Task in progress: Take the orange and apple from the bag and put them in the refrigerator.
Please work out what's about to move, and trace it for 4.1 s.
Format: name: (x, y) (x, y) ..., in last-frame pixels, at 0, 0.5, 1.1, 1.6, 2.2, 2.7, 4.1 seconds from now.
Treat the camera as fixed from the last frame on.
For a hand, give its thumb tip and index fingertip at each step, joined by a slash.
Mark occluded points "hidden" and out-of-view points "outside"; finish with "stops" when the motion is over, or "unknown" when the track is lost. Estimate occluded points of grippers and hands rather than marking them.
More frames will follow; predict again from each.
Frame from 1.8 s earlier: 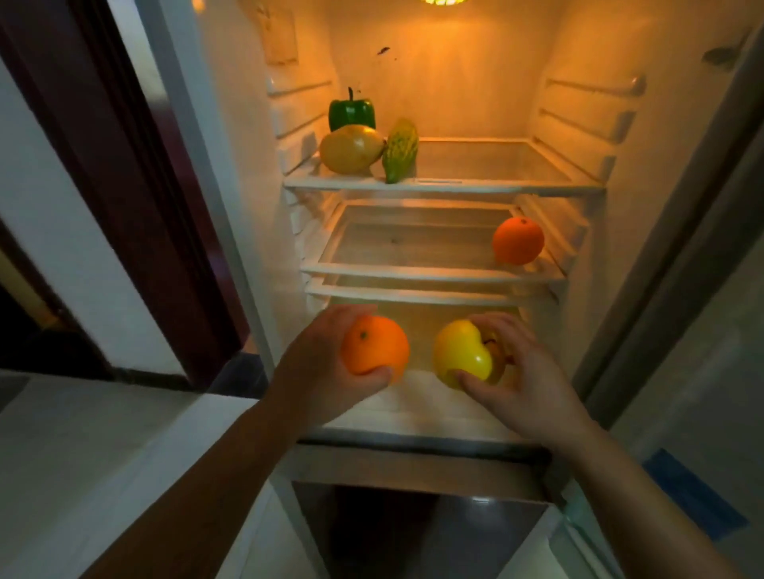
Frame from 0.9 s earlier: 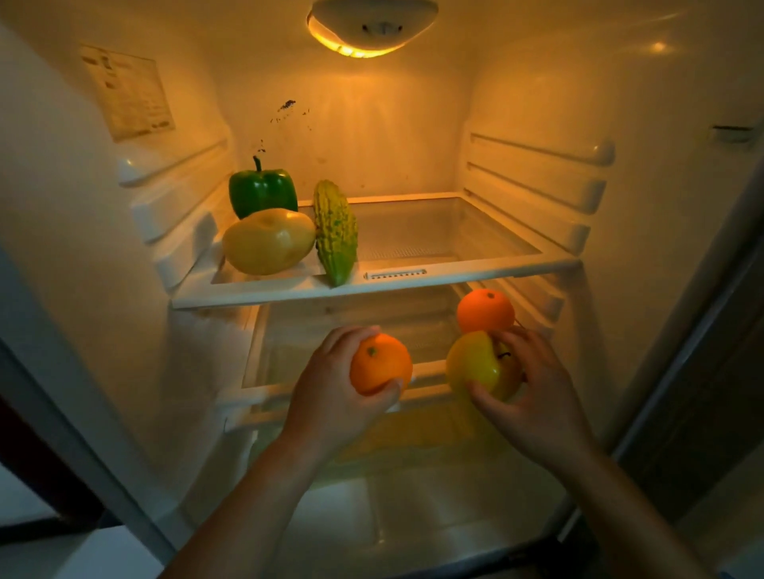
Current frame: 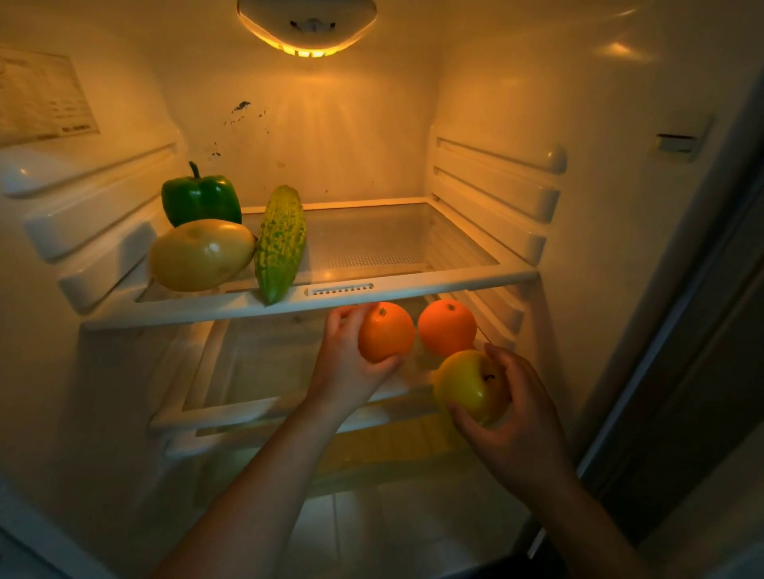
yellow apple: (469, 386) (462, 389) (394, 381) (363, 360) (343, 336) (342, 334) (405, 333)
orange: (446, 327) (446, 327) (446, 327) (446, 327) (445, 320) (438, 314) (439, 310)
left hand: (401, 359)/(377, 302) (392, 369)/(371, 304) (388, 425)/(376, 349) (383, 404)/(346, 337) (356, 367)/(322, 313) (354, 367)/(323, 318) (386, 392)/(365, 345)
right hand: (449, 406)/(477, 344) (441, 408)/(469, 345) (377, 402)/(408, 335) (434, 369)/(450, 330) (440, 344)/(446, 298) (431, 347)/(438, 302) (439, 410)/(445, 375)

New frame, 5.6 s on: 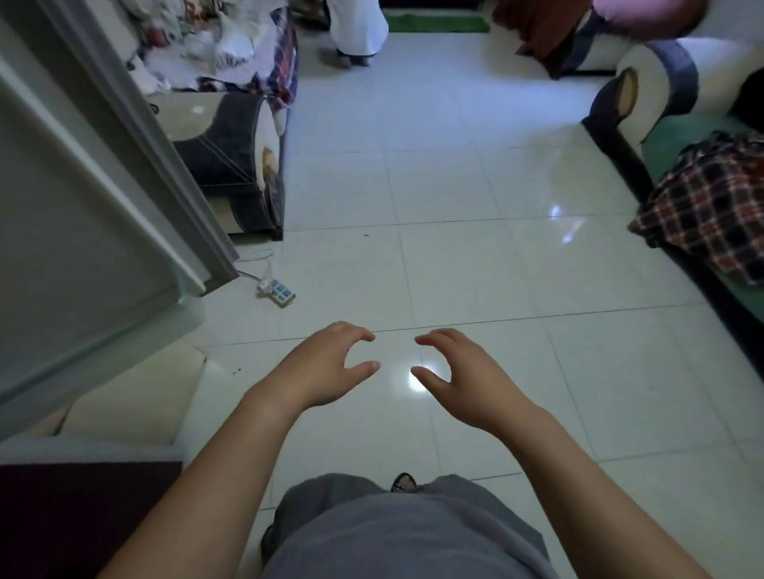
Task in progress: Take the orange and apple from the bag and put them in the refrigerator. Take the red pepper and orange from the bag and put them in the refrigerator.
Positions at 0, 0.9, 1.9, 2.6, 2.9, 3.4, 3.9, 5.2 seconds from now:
left hand: (382, 358)/(377, 330) (290, 132)/(279, 128) (47, 129)/(24, 143) outside outside outside outside outside
right hand: (411, 366)/(413, 334) (303, 124)/(297, 120) (47, 103)/(25, 108) outside outside outside outside outside

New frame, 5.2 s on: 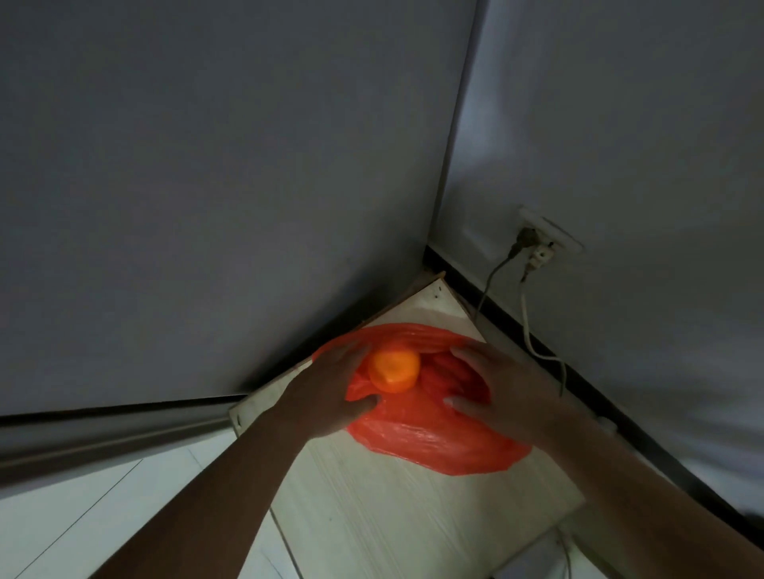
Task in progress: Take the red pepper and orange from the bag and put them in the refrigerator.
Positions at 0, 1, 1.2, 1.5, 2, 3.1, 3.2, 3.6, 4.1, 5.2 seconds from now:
red plastic bag: (420, 400) (421, 414) (420, 417) (413, 420) (415, 420) (437, 428) (438, 428) (457, 441) (467, 441) (452, 436)
red bell pepper: (444, 374) (444, 374) (444, 374) (444, 374) (444, 374) (444, 374) (444, 374) (444, 374) (444, 374) (465, 435)
small orange: (394, 367) (391, 382) (388, 386) (389, 388) (390, 400) (400, 409) stops
left hand: (383, 399)/(371, 336) (402, 438)/(384, 343) (399, 429)/(377, 345) (400, 417)/(401, 360) (411, 431)/(405, 362) (475, 510)/(474, 464) (481, 506)/(479, 460) (501, 509)/(506, 458) (468, 450)/(470, 380) (476, 461)/(484, 413)
right hand: (442, 401)/(448, 341) (453, 449)/(461, 360) (446, 439)/(456, 355) (441, 434)/(447, 363) (474, 464)/(488, 384) (561, 488)/(552, 470) (569, 485)/(556, 459) (579, 490)/(571, 441) (570, 535)/(535, 503) (507, 491)/(509, 440)

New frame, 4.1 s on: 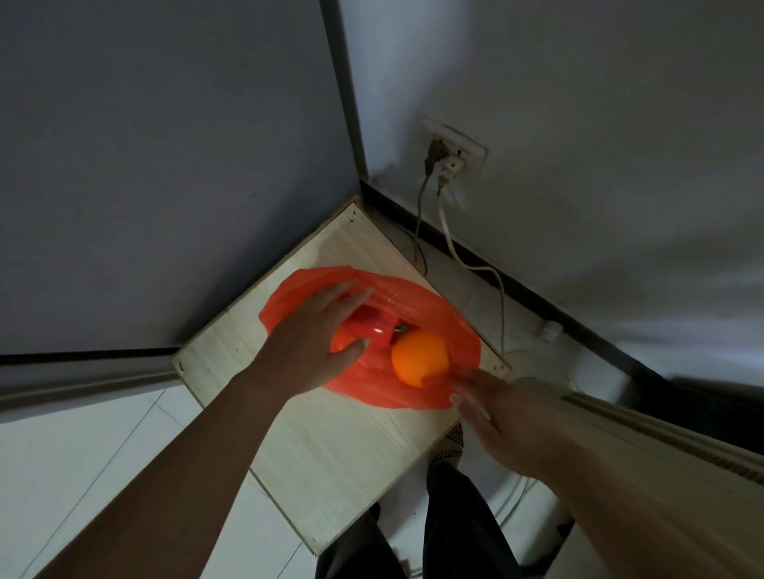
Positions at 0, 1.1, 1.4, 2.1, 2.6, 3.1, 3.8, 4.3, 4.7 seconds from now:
red plastic bag: (370, 337) (359, 336) (367, 333) (357, 325) (357, 325) (357, 325) (357, 325) (357, 325) hidden
red bell pepper: (370, 328) (370, 336) (370, 329) (367, 328) (266, 390) outside outside outside outside
orange: (420, 357) (423, 358) (422, 361) (430, 363) (401, 393) (265, 464) outside outside outside
left hand: (368, 343)/(371, 285) (376, 350)/(383, 310) (377, 345)/(375, 288) (372, 356)/(366, 289) outside/(101, 453) unknown
right hand: (456, 393)/(434, 377) (416, 376)/(418, 334) (412, 386)/(418, 309) (421, 391)/(430, 318) outside/(352, 424) unknown

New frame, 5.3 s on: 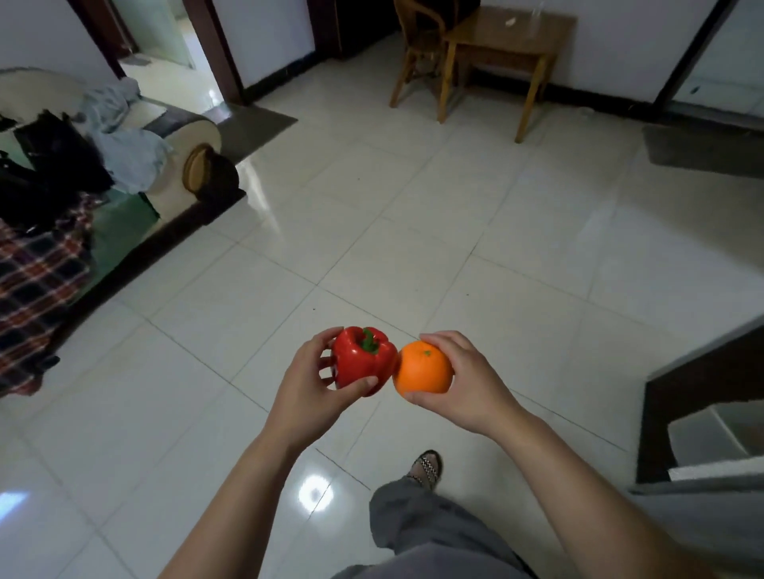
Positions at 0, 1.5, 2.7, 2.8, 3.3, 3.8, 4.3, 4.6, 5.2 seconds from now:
red bell pepper: (363, 359) outside outside outside outside outside outside outside outside
orange: (423, 370) outside outside outside outside outside outside outside outside
left hand: (376, 381)/(345, 326) outside outside outside outside outside outside outside outside
right hand: (404, 394)/(417, 334) outside outside outside outside outside outside outside outside

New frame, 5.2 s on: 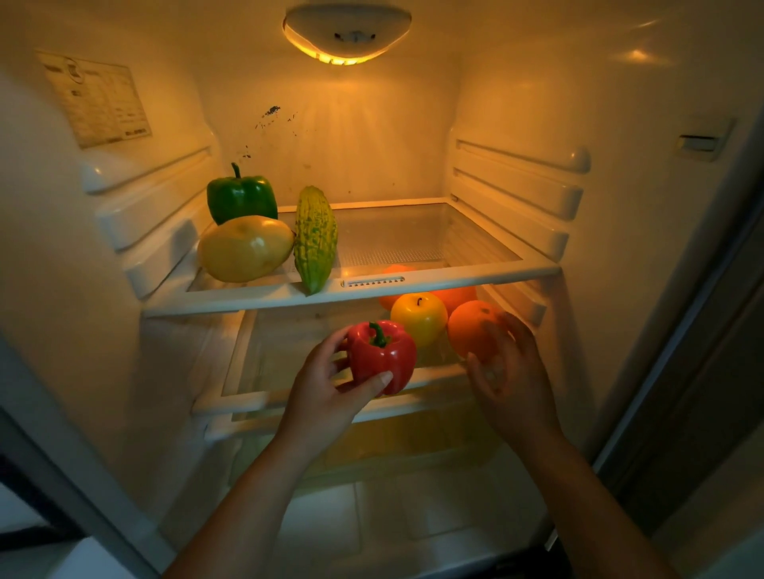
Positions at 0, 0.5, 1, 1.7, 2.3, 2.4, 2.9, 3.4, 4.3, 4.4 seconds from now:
red bell pepper: (381, 356) (383, 361) (359, 294) (387, 221) (390, 219) (386, 215) (373, 202) (385, 203) (261, 204) (255, 225)
yellow potato: (246, 248) (246, 248) (246, 248) (254, 241) (257, 233) (257, 234) (250, 238) (255, 226) (202, 213) (202, 213)
green bell pepper: (242, 199) (242, 199) (242, 199) (242, 199) (264, 179) (265, 181) (252, 188) stops
left hand: (390, 378)/(363, 325) (392, 384)/(357, 320) (309, 313)/(300, 264) (269, 265)/(256, 208) (270, 256)/(261, 202) (269, 257)/(261, 202) (266, 243)/(249, 188) (257, 241)/(250, 199) (247, 272)/(209, 213) (250, 270)/(203, 206)
right hand: (470, 353)/(481, 317) (415, 364)/(415, 311) (388, 288)/(382, 247) (398, 209)/(409, 177) (401, 212)/(412, 179) (398, 207)/(409, 173) (383, 190)/(395, 159) (397, 192)/(411, 163) (263, 186)/(280, 154) (252, 207)/(270, 175)

